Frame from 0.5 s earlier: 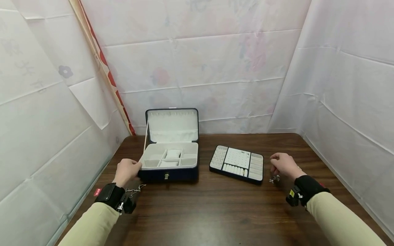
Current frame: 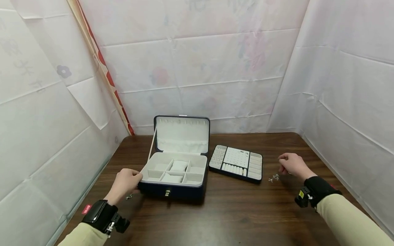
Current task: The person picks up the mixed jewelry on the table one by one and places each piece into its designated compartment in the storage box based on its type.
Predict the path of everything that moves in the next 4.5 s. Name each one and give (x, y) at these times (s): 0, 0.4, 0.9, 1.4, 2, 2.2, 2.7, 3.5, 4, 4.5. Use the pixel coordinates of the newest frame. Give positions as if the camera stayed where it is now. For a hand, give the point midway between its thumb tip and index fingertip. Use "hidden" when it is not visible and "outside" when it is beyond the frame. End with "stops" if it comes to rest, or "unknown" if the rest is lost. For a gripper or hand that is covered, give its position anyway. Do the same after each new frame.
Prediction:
navy jewelry box with white lining: (179, 161) (183, 168) stops
silver bangle: (292, 169) (292, 169) (292, 169) (292, 169) (292, 170) (292, 171) (293, 176) (290, 173) (278, 162) (257, 155)
left hand: (134, 179) (136, 186) (138, 192) (141, 194) (143, 196) stops
right hand: (276, 160) (281, 162) (287, 165) (300, 171) (297, 175) (297, 174) (297, 176) (294, 173) (283, 160) (260, 151)

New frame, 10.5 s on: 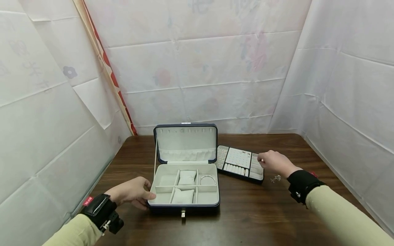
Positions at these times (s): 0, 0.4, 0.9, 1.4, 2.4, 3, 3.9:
thin silver necklace: (276, 178) (276, 178) (276, 178) (273, 180) (270, 171) (253, 164) hidden
left hand: (148, 196) (148, 196) (148, 196) (148, 196) (150, 193) (147, 173) unknown
right hand: (255, 163) (266, 171) (272, 179) (273, 180) (267, 165) (247, 157) unknown

